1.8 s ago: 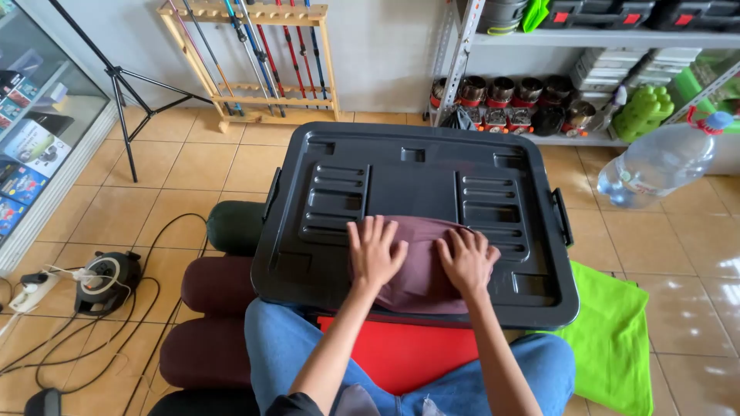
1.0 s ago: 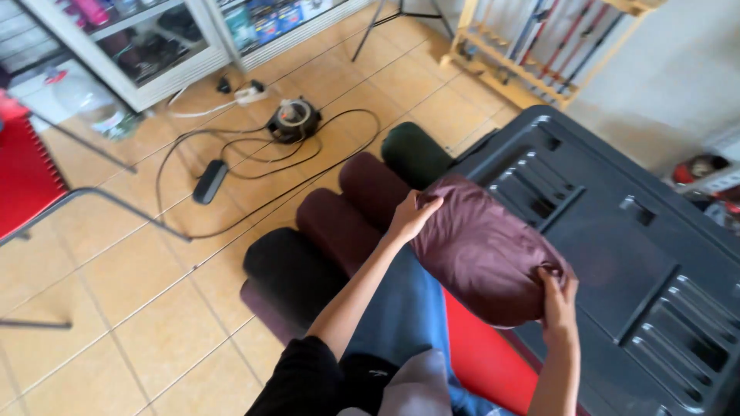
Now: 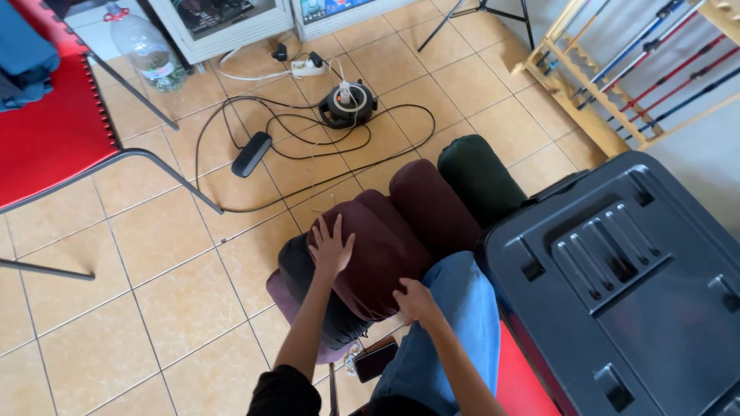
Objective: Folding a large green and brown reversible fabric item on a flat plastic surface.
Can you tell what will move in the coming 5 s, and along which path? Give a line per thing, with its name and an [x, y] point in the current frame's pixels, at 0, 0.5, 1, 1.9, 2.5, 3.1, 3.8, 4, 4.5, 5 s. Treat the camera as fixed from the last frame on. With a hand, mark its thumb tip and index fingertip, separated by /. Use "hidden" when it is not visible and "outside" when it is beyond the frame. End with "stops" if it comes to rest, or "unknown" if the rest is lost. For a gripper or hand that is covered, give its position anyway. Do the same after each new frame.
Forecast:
lime green and brown reversible fabric: outside outside outside outside outside outside outside outside [678, 348] [690, 368]
left hand: [354, 233]/[340, 217] [411, 213]/[404, 194] outside outside outside outside outside outside [535, 313]/[582, 330] [636, 360]/[663, 343]
right hand: [390, 291]/[400, 279] [518, 301]/[513, 287] outside outside outside outside unknown

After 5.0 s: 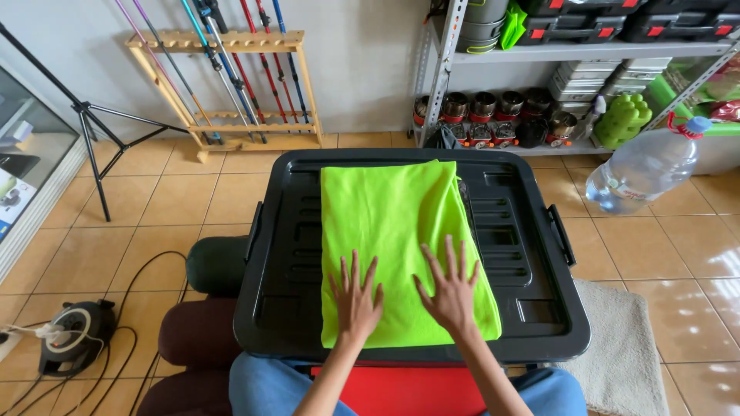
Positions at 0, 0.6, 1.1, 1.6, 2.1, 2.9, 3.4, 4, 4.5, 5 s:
lime green and brown reversible fabric: [402, 252] [405, 248] [401, 232] [399, 213] [398, 221] [401, 257] [371, 302] [408, 303] [412, 301] [419, 300]
left hand: [379, 284]/[377, 258] [390, 267]/[381, 242] [388, 262]/[382, 232] [386, 207]/[378, 183] [389, 208]/[373, 183] [324, 308]/[308, 291] [303, 330]/[283, 314] [339, 304]/[334, 277] [404, 325]/[403, 306] [363, 308]/[354, 287]
right hand: [416, 276]/[421, 245] [414, 270]/[429, 240] [421, 230]/[433, 202] [423, 228]/[438, 202] [414, 199]/[428, 176] [463, 310]/[478, 316] [440, 274]/[453, 262] [503, 326]/[517, 346] [426, 328]/[428, 301] [483, 314]/[498, 297]

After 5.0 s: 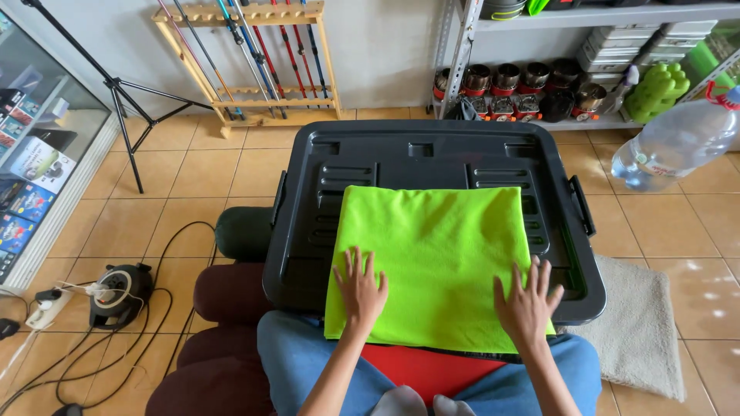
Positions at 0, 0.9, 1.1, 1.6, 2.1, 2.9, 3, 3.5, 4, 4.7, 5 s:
lime green and brown reversible fabric: [435, 268] [430, 273] [427, 273] [431, 280] [506, 276] [497, 279] [494, 276] [497, 276] [493, 277] [423, 262] [410, 273]
left hand: [382, 273]/[373, 253] [403, 251]/[401, 230] [397, 252]/[395, 234] [334, 286]/[322, 274] [416, 284]/[397, 260] [556, 308]/[554, 273] [541, 310]/[562, 275] [556, 314]/[532, 295] [506, 299]/[501, 287] [266, 216]/[256, 200] [210, 268]/[210, 258]
right hand: [496, 280]/[512, 264] [495, 237]/[513, 226] [499, 267]/[518, 266] [510, 296]/[524, 278] [579, 319]/[603, 303] [611, 359]/[606, 348] [609, 354]/[616, 348] [545, 343]/[541, 338] [561, 333]/[574, 322] [571, 334]/[608, 339] [574, 324]/[603, 322]

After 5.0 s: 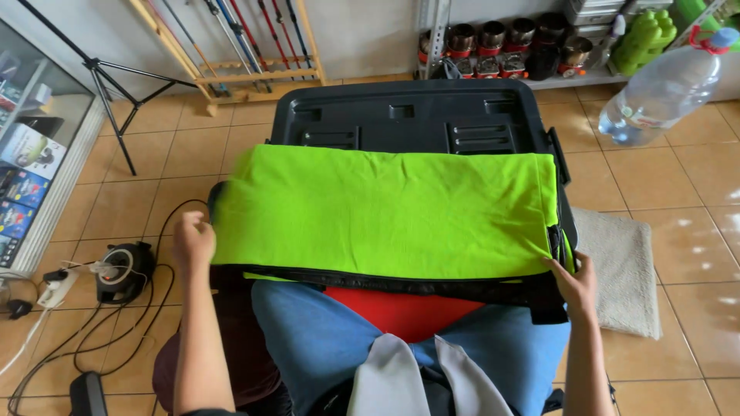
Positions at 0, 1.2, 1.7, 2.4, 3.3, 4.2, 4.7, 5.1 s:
lime green and brown reversible fabric: [391, 220] [413, 208] [410, 213] [405, 209] [406, 218] [398, 217] stops
left hand: [201, 225]/[200, 216] [255, 231]/[224, 226] [284, 206]/[274, 188] [265, 225]/[264, 226] [327, 174]/[323, 157] [234, 280]/[229, 286] [221, 228]/[216, 225] [267, 234]/[285, 246]
right hand: [544, 257]/[573, 256] [515, 217]/[536, 203] [494, 179]/[503, 161] [515, 175]/[532, 161] [476, 171]/[483, 150] [562, 247]/[589, 244] [578, 206]/[589, 210] [550, 236]/[571, 234]

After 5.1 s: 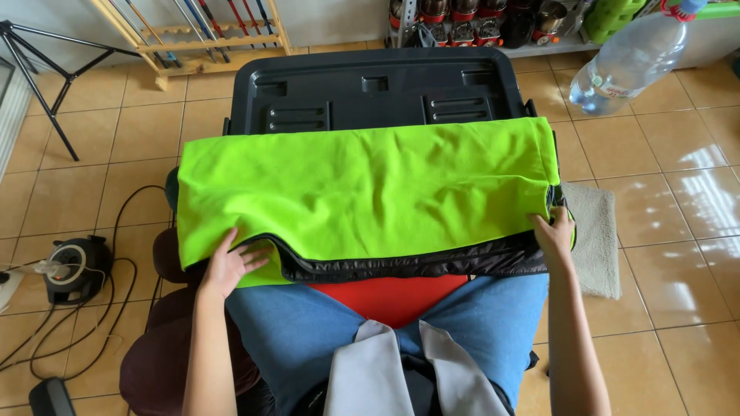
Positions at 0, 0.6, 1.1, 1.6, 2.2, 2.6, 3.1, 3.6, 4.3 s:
lime green and brown reversible fabric: [370, 199] [369, 197] [379, 193] [381, 144] [385, 152] [383, 156] [380, 171] [386, 234] [387, 218]
left hand: [232, 228]/[253, 238] [231, 223]/[243, 228] [195, 126]/[197, 124] [297, 78]/[284, 62] [263, 174]/[258, 155] [205, 226]/[215, 231] [176, 242]/[158, 245] [213, 277]/[200, 266] [284, 220]/[271, 204]
right hand: [527, 213]/[547, 211] [530, 225]/[546, 226] [573, 129]/[576, 130] [475, 89]/[487, 70] [482, 135]/[493, 114] [549, 199]/[547, 217] [577, 214]/[582, 230] [562, 254]/[581, 239] [504, 201]/[520, 188]

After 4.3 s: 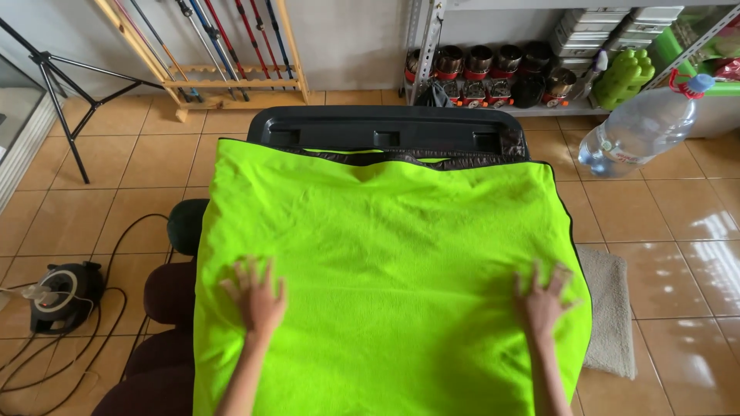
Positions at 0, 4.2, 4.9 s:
lime green and brown reversible fabric: [391, 283] [378, 190] [395, 211]
right hand: [515, 275]/[532, 262] [560, 258]/[566, 270] [412, 278]/[410, 257]

